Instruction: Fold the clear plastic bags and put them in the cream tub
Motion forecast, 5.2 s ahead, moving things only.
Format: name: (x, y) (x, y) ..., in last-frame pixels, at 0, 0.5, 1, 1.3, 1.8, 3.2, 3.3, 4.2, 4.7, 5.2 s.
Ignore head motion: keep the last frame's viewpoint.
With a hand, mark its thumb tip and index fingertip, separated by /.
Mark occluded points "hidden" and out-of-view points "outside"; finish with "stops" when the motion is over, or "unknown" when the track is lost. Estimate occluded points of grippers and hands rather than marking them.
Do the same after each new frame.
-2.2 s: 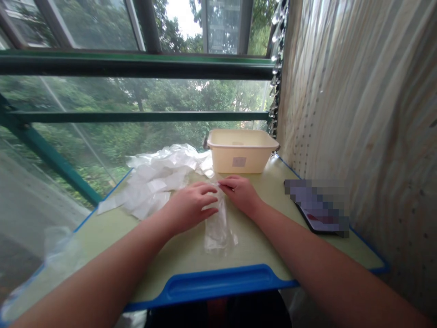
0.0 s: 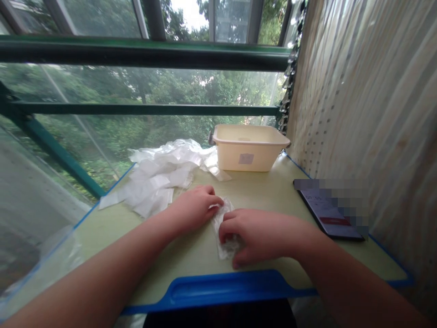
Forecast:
clear plastic bag: (223, 225) (232, 238) (238, 257) (239, 258) (248, 259) (250, 257) (251, 258) (249, 258) (253, 260) (248, 257)
left hand: (218, 209)/(224, 208) (225, 215)/(230, 213) (231, 232)/(237, 229) (232, 232)/(238, 230) (234, 231)/(237, 229) (235, 230)/(234, 227) stops
right hand: (239, 265)/(226, 246) (228, 316)/(223, 266) (242, 318)/(231, 297) (244, 313)/(232, 295) (263, 290)/(268, 269) (283, 281)/(269, 262) (285, 273)/(273, 265) (267, 281)/(264, 284) (277, 272)/(277, 284) (271, 308)/outside

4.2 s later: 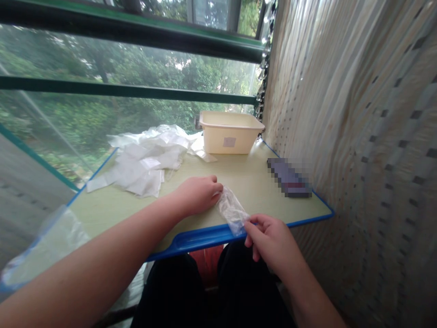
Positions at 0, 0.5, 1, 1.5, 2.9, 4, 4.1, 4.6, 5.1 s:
clear plastic bag: (233, 211) (236, 211) (232, 210) (229, 210) (234, 208) (237, 199) (237, 198) (228, 182) (230, 183)
left hand: (222, 194)/(218, 195) (222, 195)/(221, 194) (222, 194)/(221, 193) (221, 194)/(218, 194) (232, 205)/(232, 197) (243, 237)/(244, 224) (240, 234)/(239, 225) (230, 207)/(234, 205) (230, 209)/(235, 207)
right hand: (245, 220)/(243, 225) (251, 211)/(251, 220) (247, 234)/(249, 247) (238, 209)/(240, 216) (247, 230)/(240, 219) (252, 225)/(242, 216) (251, 224)/(241, 214) (239, 205)/(234, 201) (240, 209)/(235, 204)

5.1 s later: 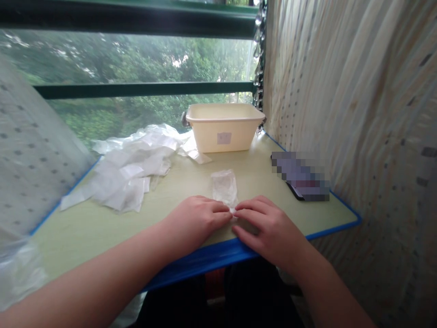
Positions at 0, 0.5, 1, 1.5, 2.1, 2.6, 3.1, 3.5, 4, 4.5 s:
clear plastic bag: (225, 190) (224, 188) (220, 184) (229, 180) (228, 188) (224, 191) (224, 194) (222, 202) (223, 198) (226, 199)
left hand: (225, 224)/(233, 220) (225, 221)/(227, 211) (219, 203)/(220, 211) (218, 205)/(225, 209) (220, 208)/(231, 211) (216, 205)/(225, 209) (214, 209)/(220, 211) (210, 191)/(222, 184) (210, 185)/(213, 185) (210, 184)/(212, 185)
right hand: (238, 225)/(232, 218) (237, 215)/(234, 216) (236, 204)/(235, 211) (238, 205)/(239, 209) (225, 170)/(235, 175) (231, 176)/(225, 177) (229, 180)/(220, 182) (226, 181)/(217, 183) (223, 178)/(218, 181) (224, 181)/(218, 185)

